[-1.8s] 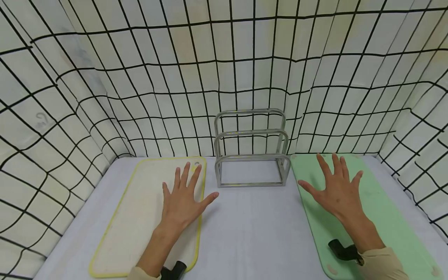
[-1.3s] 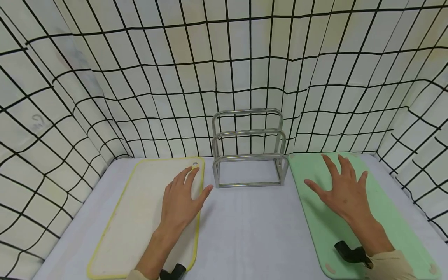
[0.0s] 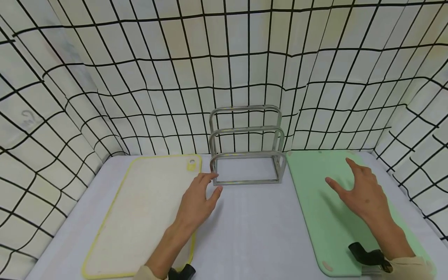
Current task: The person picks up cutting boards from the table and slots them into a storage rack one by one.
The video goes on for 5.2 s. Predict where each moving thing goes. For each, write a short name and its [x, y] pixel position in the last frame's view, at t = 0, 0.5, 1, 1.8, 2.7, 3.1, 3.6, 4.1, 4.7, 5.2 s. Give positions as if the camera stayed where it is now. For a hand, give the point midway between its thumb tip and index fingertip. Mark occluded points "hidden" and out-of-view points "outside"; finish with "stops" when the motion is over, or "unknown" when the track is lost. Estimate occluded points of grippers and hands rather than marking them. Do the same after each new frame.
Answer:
left hand: [212, 181] [219, 185] [228, 188] [244, 194] [257, 198] [263, 201] [269, 202] [275, 204] [286, 207] [292, 210]
right hand: [327, 168] [335, 169] [345, 174] [354, 179] [363, 185] [364, 189] [371, 194] [375, 200] [381, 210] [376, 209]

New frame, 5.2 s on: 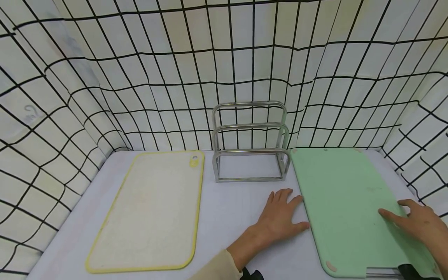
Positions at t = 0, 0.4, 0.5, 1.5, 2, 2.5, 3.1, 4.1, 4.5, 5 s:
green cutting board: [356, 207] [356, 207] [356, 207] [356, 207] [357, 206] [360, 205] [362, 199] [367, 195] [370, 193] [372, 187]
left hand: [296, 209] [303, 210] [304, 211] [308, 213] [308, 212] unknown

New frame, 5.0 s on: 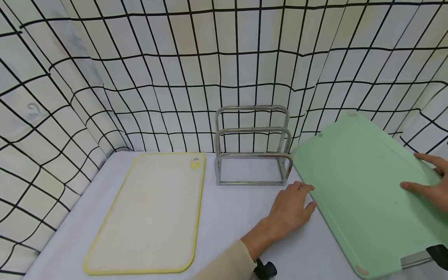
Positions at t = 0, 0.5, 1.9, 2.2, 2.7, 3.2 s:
green cutting board: [373, 192] [374, 190] [378, 180] [380, 177] stops
left hand: [305, 195] [308, 184] [313, 160] [312, 149] [314, 139] [315, 128]
right hand: [400, 163] [406, 161] [403, 143] [404, 144] [407, 143] [406, 150]

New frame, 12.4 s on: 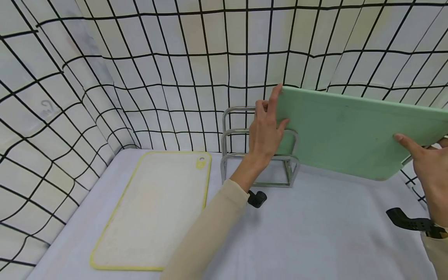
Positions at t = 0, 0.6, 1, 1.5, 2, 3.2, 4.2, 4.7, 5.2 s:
green cutting board: [350, 134] [345, 132] [341, 131] [337, 130] [331, 129] [316, 127] [303, 127] [296, 126] [292, 126]
left hand: [276, 105] [270, 104] [267, 104] [263, 104] [257, 104] [242, 102] [229, 103] [224, 104] [220, 104]
right hand: [410, 126] [402, 122] [404, 119] [396, 117] [390, 115] [370, 111] [354, 109] [347, 108] [342, 107]

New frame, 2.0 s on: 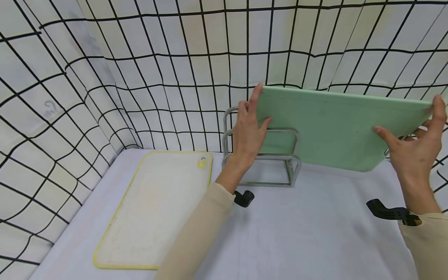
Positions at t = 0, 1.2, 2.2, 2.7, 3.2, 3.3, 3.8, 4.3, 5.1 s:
green cutting board: [333, 129] [317, 127] [304, 127] [297, 126] [293, 125] [292, 125] [286, 125] [280, 124] [272, 124]
left hand: [258, 104] [243, 102] [230, 103] [225, 104] [221, 103] [220, 104] [213, 104] [208, 105] [202, 104]
right hand: [392, 114] [371, 111] [355, 108] [348, 107] [343, 107] [341, 107] [335, 106] [329, 106] [322, 104]

